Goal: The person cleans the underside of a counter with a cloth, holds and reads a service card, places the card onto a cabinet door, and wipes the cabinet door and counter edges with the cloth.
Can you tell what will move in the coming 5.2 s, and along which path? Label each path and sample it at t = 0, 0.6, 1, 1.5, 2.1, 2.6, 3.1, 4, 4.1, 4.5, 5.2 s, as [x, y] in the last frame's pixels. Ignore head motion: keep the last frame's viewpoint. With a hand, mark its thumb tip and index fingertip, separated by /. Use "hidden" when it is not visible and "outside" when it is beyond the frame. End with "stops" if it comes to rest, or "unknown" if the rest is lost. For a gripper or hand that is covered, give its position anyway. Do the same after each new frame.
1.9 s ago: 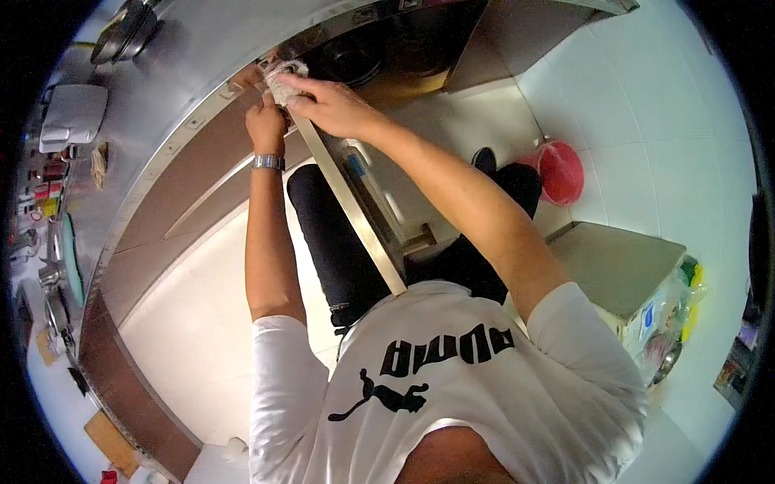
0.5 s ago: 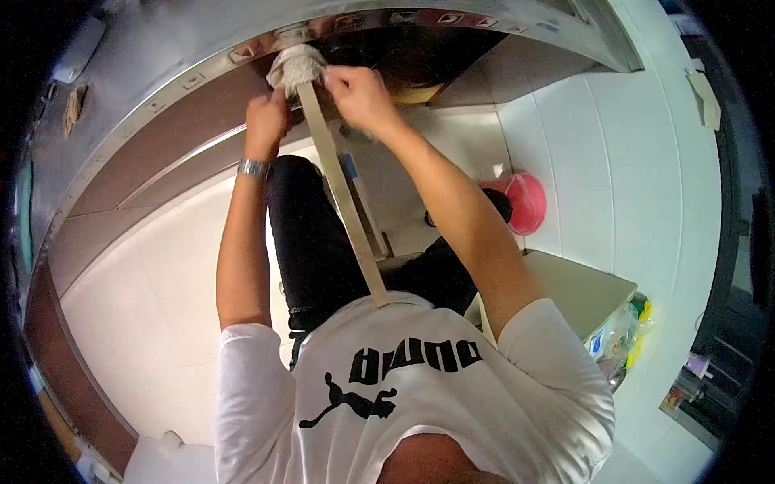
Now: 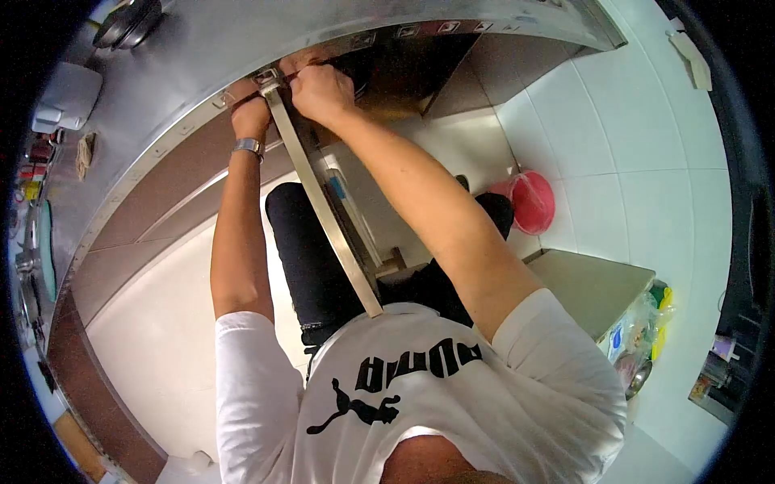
white cloth with red print: [281, 124] [288, 128] [288, 136] [309, 167] [373, 285] [367, 287] [348, 248] [415, 233] [432, 207] [374, 132] [331, 136]
left hand: [262, 96]/[262, 110] [276, 148]/[283, 168] [281, 147]/[277, 154] [283, 184]/[290, 213] [348, 282]/[343, 301] [334, 284]/[329, 304] [339, 227]/[323, 258] [304, 218]/[293, 236] [278, 173]/[269, 195] [262, 36]/[238, 45] [261, 38]/[247, 52]
right hand: [297, 82]/[302, 86] [320, 139]/[322, 139] [324, 146]/[326, 147] [352, 176]/[350, 166] [407, 293]/[405, 281] [411, 295]/[410, 287] [376, 269]/[384, 260] [438, 248]/[435, 227] [444, 227]/[440, 207] [382, 146]/[382, 130] [321, 137]/[314, 141]

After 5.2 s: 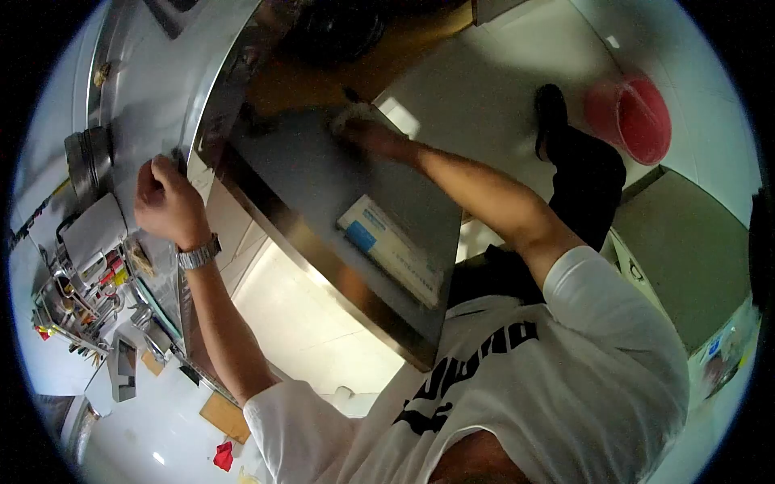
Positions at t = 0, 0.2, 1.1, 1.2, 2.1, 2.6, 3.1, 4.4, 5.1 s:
white cloth with red print: [351, 120] [319, 100] [405, 197] [423, 214] [396, 225] [398, 227] [426, 209] [409, 200] [378, 160]
white and blue service card: [391, 249] [391, 249] [391, 249] [391, 249] [387, 275] [395, 274] [397, 257] [398, 258] [360, 207]
left hand: [155, 157]/[164, 165] [152, 156]/[168, 169] [153, 157]/[158, 157] [153, 154]/[158, 153] [152, 153]/[154, 152] [149, 162]/[162, 164] [157, 147]/[162, 149] [152, 152]/[156, 155] [153, 157]/[157, 157]
right hand: [336, 134]/[337, 131] [314, 125]/[317, 113] [399, 193]/[402, 188] [405, 215]/[411, 204] [346, 233]/[354, 210] [348, 228]/[365, 214] [372, 208]/[377, 199] [371, 215]/[368, 206] [323, 156]/[325, 152]

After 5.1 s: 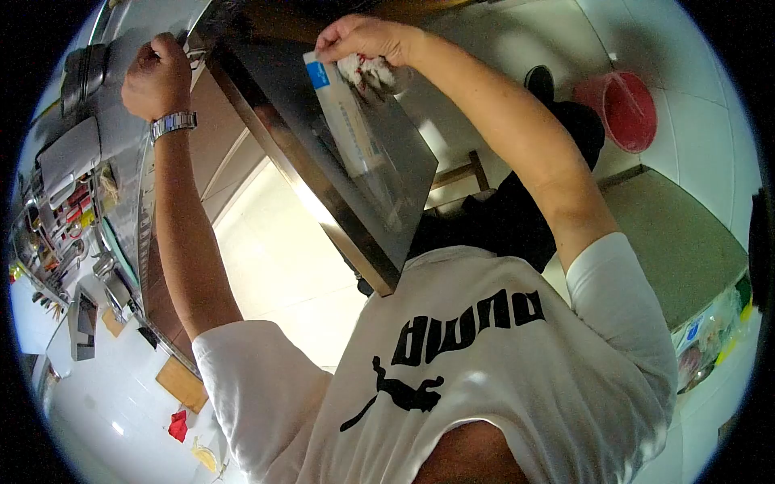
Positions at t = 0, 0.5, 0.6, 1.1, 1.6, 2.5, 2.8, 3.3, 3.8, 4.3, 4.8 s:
white cloth with red print: [369, 76] [501, 8] [534, 18] [597, 66] [603, 144] [605, 174] [595, 148] [598, 142] [462, 262] [513, 191] [523, 197]
white and blue service card: [344, 115] outside outside outside [522, 5] [478, 66] [459, 56] [400, 13] [407, 20] [369, 47] [346, 93]
left hand: [160, 38]/[160, 46] [158, 37]/[163, 48] [159, 36]/[163, 47] [169, 26]/[165, 35] [354, 25]/[362, 17] [322, 68]/[357, 72] [304, 80]/[352, 82] [294, 90]/[344, 86] [365, 137]/[383, 109] [249, 151]/[268, 99] [244, 119]/[291, 120]
right hand: [319, 62]/[320, 63] outside outside outside [666, 47]/[637, 30] [662, 82]/[635, 14] [640, 54]/[619, 2] [636, 56]/[629, 7] [444, 210]/[453, 86] [531, 101]/[495, 67] [539, 115]/[507, 90]

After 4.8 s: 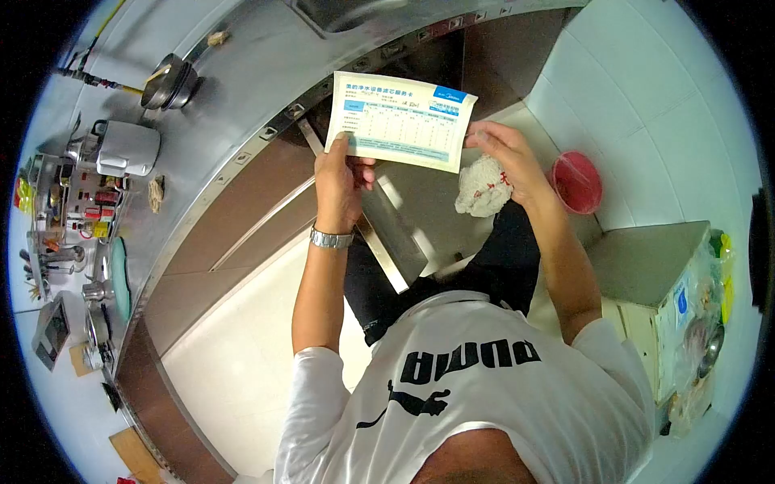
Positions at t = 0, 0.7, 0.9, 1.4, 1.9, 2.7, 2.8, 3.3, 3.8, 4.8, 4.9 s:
white cloth with red print: [483, 188] [466, 191] [465, 191] [467, 187] [468, 185] [465, 162] [461, 163] [459, 196] [440, 162] [419, 139] [411, 144]
white and blue service card: [401, 121] [395, 118] [395, 117] [401, 116] [400, 119] [401, 117] [392, 140] [383, 137] [360, 135] [366, 131] [360, 137]
left hand: [341, 134]/[363, 144] [341, 135]/[362, 142] [342, 136]/[363, 143] [343, 135]/[367, 146] [341, 138]/[362, 145] [332, 140]/[363, 147] [357, 141]/[390, 154] [364, 157]/[370, 165] [352, 150]/[356, 156] [269, 81]/[259, 91] [271, 82]/[261, 94]
right hand: [477, 135]/[464, 134] [461, 146]/[448, 145] [461, 144]/[447, 143] [462, 139]/[450, 138] [464, 138]/[453, 138] [470, 140]/[465, 133] [467, 143]/[457, 131] [471, 154]/[454, 129] [419, 113]/[415, 91] [403, 105]/[398, 109] [395, 111]/[389, 114]

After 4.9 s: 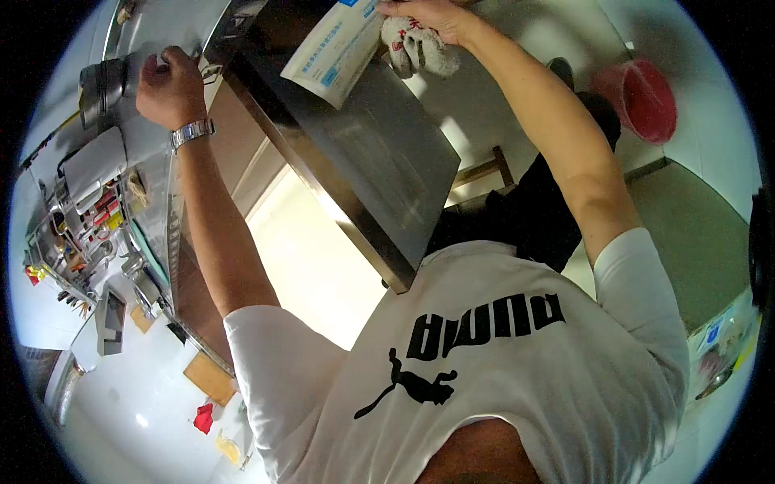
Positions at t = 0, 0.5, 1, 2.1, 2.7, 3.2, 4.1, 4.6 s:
white cloth with red print: [419, 46] [396, 53] [374, 39] [373, 66] [388, 104] [395, 106] [413, 122] [408, 137]
white and blue service card: [335, 51] [346, 79] [343, 80] [337, 107] [367, 156] [369, 149] [382, 177] [386, 177]
right hand: [382, 2]/[375, 6] [356, 27]/[359, 33] [336, 32]/[348, 33] [320, 62]/[322, 65] [339, 114]/[345, 114] [344, 103]/[350, 102] [365, 120]/[361, 114] [372, 132]/[363, 109]

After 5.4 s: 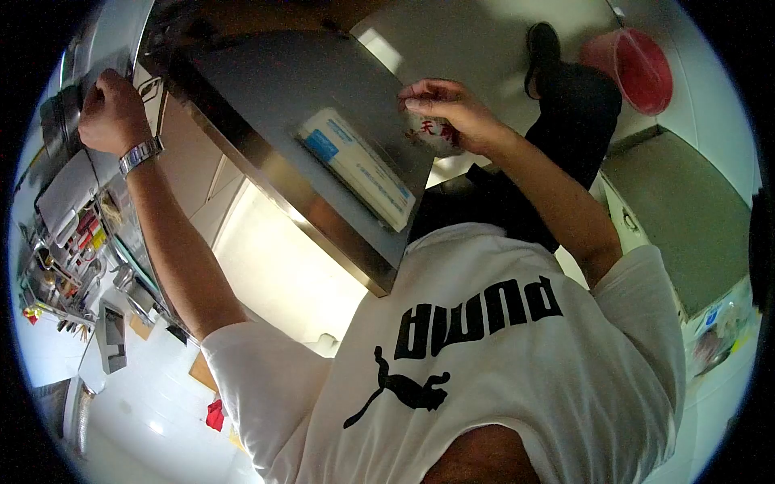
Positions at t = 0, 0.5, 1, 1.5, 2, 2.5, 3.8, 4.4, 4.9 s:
white cloth with red print: [432, 131] [420, 162] [422, 144] [363, 84] [363, 65] outside [573, 173] [561, 123] [558, 117]
white and blue service card: [358, 168] [358, 168] [358, 168] [363, 171] [360, 153] [309, 14] [389, 136] [398, 113] [401, 120]
left hand: [105, 76]/[106, 84] [104, 75]/[107, 84] [105, 75]/[108, 85] [105, 75]/[110, 80] [110, 73]/[116, 81] [110, 79]/[116, 87] [293, 144]/[300, 106] [316, 131]/[329, 101] [308, 138]/[326, 107]
right hand: [410, 105]/[402, 101] [408, 187]/[388, 139] [401, 144]/[391, 114] [328, 114]/[328, 117] [329, 108]/[328, 110] outside [576, 105]/[547, 12] [562, 56]/outside [550, 34]/outside

